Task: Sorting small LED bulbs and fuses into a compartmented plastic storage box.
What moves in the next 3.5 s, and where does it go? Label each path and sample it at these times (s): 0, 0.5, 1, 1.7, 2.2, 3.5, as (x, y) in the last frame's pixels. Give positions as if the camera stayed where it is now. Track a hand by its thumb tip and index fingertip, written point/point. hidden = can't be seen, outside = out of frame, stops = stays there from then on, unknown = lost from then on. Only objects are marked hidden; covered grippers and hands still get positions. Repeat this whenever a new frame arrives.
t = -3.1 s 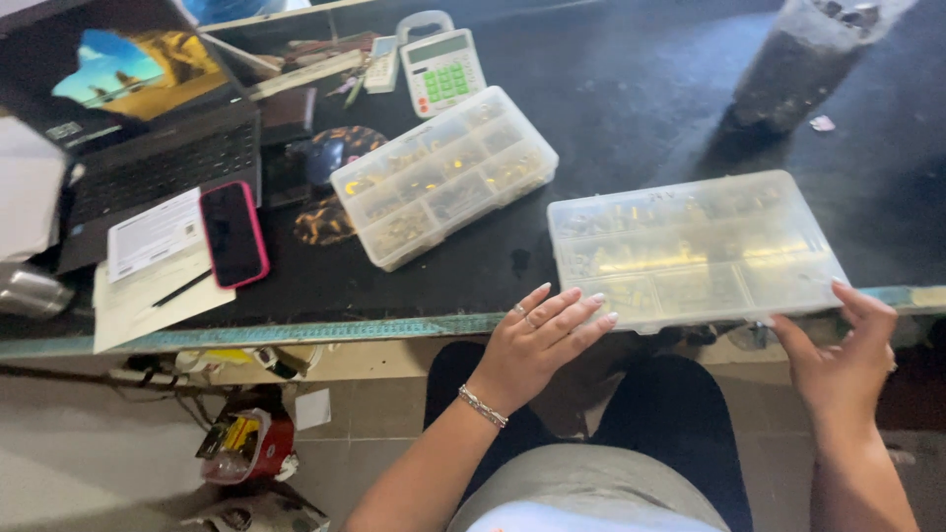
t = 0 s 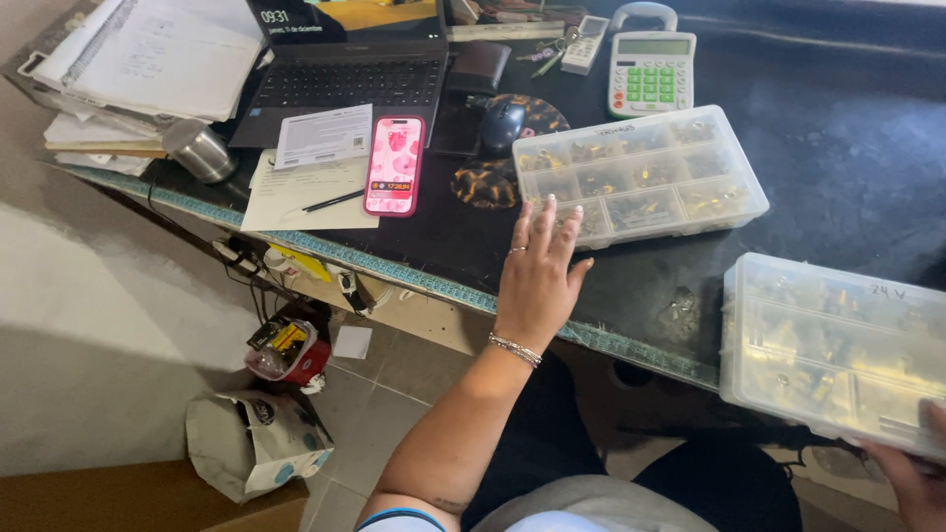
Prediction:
clear compartment box marked 24 V: (865, 355) (839, 287) (799, 184) (668, 167) (659, 165) (882, 307)
clear compartment box with small brass parts: (640, 176) (640, 176) (640, 176) (652, 189) (660, 198) hidden
left hand: (589, 260)/(579, 212) (588, 260)/(580, 213) (589, 258)/(535, 200) (603, 247)/(518, 190) (597, 245)/(530, 192) (721, 350)/(686, 284)

